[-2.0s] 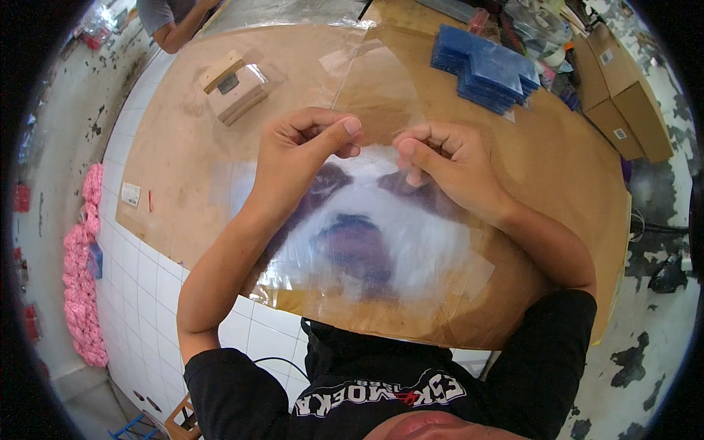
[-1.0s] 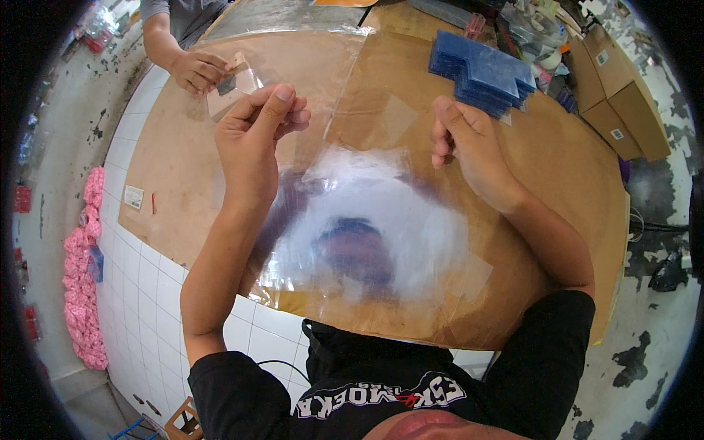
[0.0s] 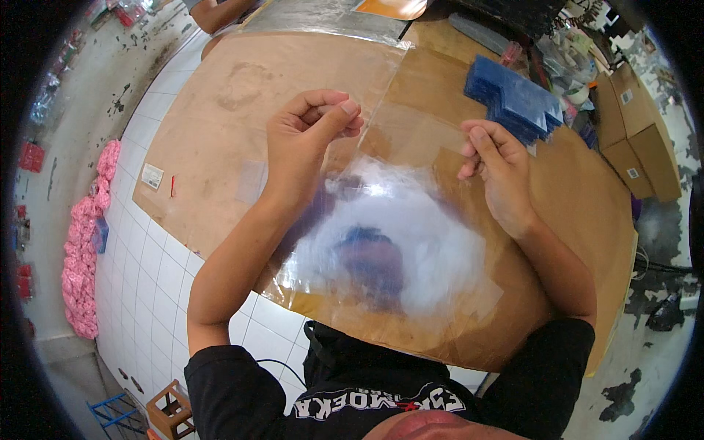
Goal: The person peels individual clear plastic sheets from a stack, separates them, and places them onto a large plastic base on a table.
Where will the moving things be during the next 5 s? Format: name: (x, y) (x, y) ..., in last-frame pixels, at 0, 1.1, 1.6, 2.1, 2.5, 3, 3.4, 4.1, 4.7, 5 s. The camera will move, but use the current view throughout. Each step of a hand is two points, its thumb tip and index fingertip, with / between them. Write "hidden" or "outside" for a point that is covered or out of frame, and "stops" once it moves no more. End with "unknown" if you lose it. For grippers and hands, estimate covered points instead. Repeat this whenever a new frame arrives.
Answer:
clear plastic sheet: (411, 137) (417, 134) (417, 134) (414, 134) (417, 131) (312, 135) (273, 107) (266, 93) stops
left hand: (345, 108)/(345, 99) (364, 113)/(368, 125) (362, 113)/(368, 126) (354, 108)/(362, 122) (357, 110)/(359, 120) (248, 123)/(260, 139) (224, 108)/(229, 122) (225, 103)/(231, 115) (221, 108)/(227, 116) (220, 109)/(226, 116)
right hand: (479, 130)/(463, 129) (477, 131)/(463, 139) (475, 132)/(463, 141) (478, 131)/(463, 141) (484, 123)/(469, 131) (367, 90)/(374, 108) (312, 72)/(319, 81) (303, 61)/(309, 68) stops

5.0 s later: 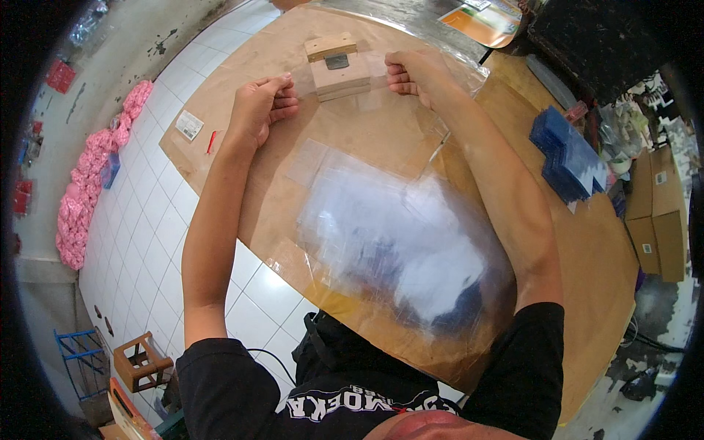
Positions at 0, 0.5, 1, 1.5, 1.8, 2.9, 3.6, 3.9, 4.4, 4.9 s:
left hand: (288, 76)/(291, 85) (287, 73)/(289, 83) (283, 70)/(288, 81) (282, 71)/(287, 82) (251, 65)/(256, 74) (461, 174)/(461, 168) (460, 191)/(460, 182) (460, 191)/(458, 182) (463, 202)/(463, 203) (463, 200)/(459, 199)
right hand: (389, 56)/(392, 64) (388, 55)/(393, 64) (390, 53)/(391, 63) (390, 53)/(392, 63) (425, 26)/(427, 35) (476, 272)/(486, 221) (463, 282)/(473, 247) (464, 276)/(472, 263) (489, 243)/(488, 243) (489, 237)/(498, 218)

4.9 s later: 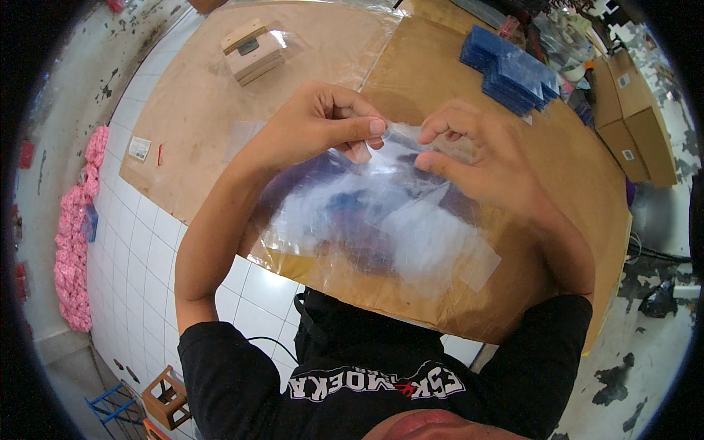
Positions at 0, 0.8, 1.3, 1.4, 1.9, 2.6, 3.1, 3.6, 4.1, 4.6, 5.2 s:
clear plastic sheet: (403, 157) (409, 159) (410, 161) (411, 160) (417, 161) (421, 159) (426, 154) (437, 134) (436, 135) (436, 115) (530, 76)
left hand: (381, 126)/(382, 130) (384, 118)/(390, 130) (381, 115)/(382, 124) (381, 122)/(379, 127) (395, 143)/(397, 141) (396, 159)/(411, 138) (396, 132)/(403, 93) (394, 128)/(393, 114) (397, 135)/(394, 130) (373, 100)/(376, 105) (389, 118)/(391, 132)
right hand: (425, 158)/(430, 136) (429, 164)/(442, 156) (441, 166)/(454, 157) (443, 164)/(453, 154) (439, 147)/(445, 141) (438, 146)/(433, 157) (453, 117)/(445, 129) (481, 88)/(473, 98) (459, 106)/(456, 117) (480, 94)/(475, 96) (604, 61)/(587, 51)

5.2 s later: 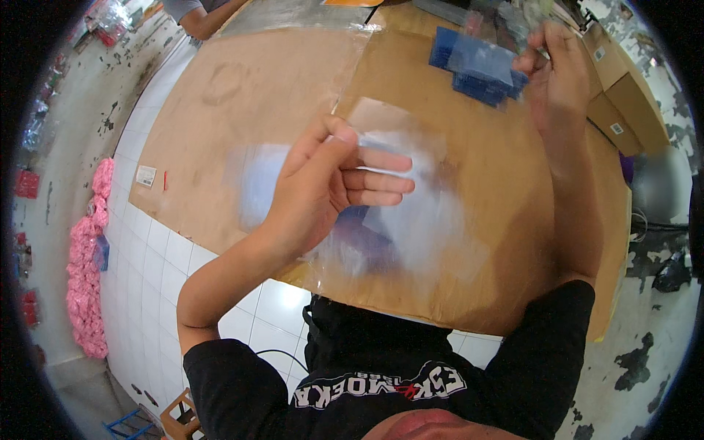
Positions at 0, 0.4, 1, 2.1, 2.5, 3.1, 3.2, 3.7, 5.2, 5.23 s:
clear plastic sheet: (484, 64) (486, 63) (406, 109) (271, 94) (267, 90) stops
left hand: (345, 127)/(352, 139) (318, 193)/(315, 192) (370, 150)/(367, 115) (229, 104)/(234, 114) (224, 97)/(228, 105) (223, 98)/(226, 106) (221, 98)/(225, 107) (218, 96)/(224, 105) stops
right hand: (554, 30)/(536, 25) (534, 18)/(524, 28) (462, 99)/(458, 101) (297, 59)/(309, 50) (290, 56)/(302, 46) (295, 51)/(304, 44) (296, 53)/(303, 45) (295, 48)/(300, 46) stops

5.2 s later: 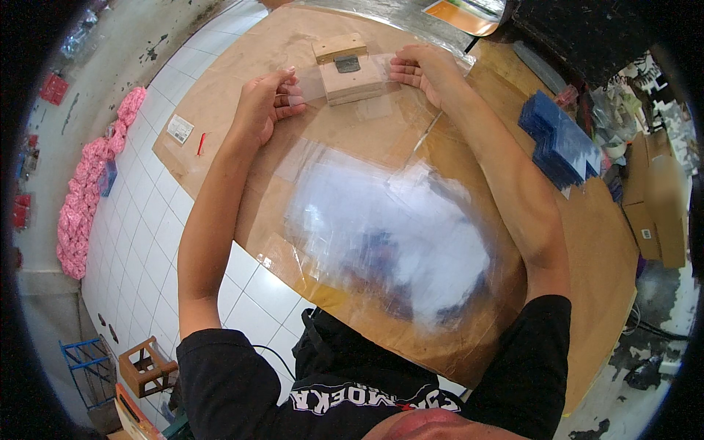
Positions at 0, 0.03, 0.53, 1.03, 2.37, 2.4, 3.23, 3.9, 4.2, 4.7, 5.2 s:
clear plastic sheet: hidden hidden hidden hidden (455, 221) (455, 221) (487, 178) (473, 146) (465, 162) (449, 170) (469, 162)
left hand: (290, 68)/(294, 81) (290, 68)/(295, 81) (279, 62)/(286, 75) (260, 57)/(269, 62) (431, 235)/(440, 214) (431, 235)/(440, 214) (437, 140)/(435, 138) (413, 93)/(415, 92) (427, 108)/(430, 108) (412, 98)/(416, 96) (429, 120)/(429, 125)
right hand: (399, 50)/(400, 50) (399, 50)/(400, 51) (410, 43)/(409, 45) (431, 167)/(432, 153) (464, 260)/(470, 229) (464, 261)/(471, 229) (543, 185)/(537, 189) (537, 169)/(525, 163) (490, 217)/(470, 184) (478, 197)/(468, 202) (559, 163)/(504, 167)

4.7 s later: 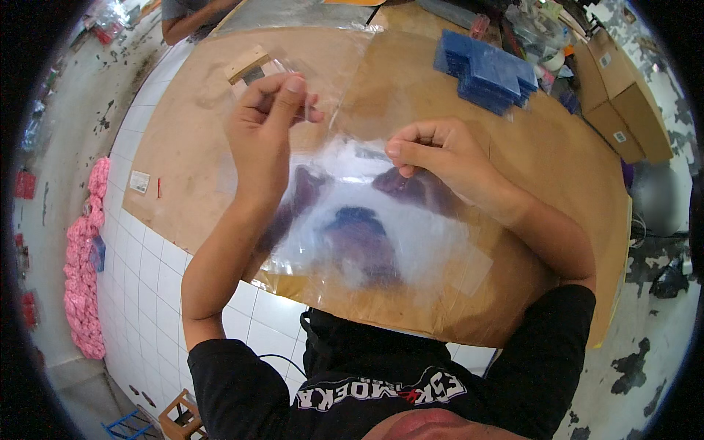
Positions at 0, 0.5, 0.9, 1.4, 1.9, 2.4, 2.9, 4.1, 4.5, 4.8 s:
clear plastic sheet: (352, 130) (371, 116) (351, 106) (371, 118) (375, 116) (372, 120) (374, 118) (381, 111) stops
left hand: (290, 80)/(299, 78) (317, 93)/(322, 97) (263, 71)/(281, 81) (313, 94)/(314, 105) (319, 91)/(323, 108) (315, 91)/(321, 109) (317, 97)/(319, 112) (318, 96)/(323, 115) (319, 97)/(324, 116) (313, 92)/(325, 111)
right hand: (394, 145)/(390, 155) (466, 80)/(411, 108) (432, 106)/(417, 108) (437, 105)/(420, 105) (436, 105)/(420, 107) (437, 105)/(422, 108) (440, 102)/(424, 108) (458, 86)/(437, 98) stops

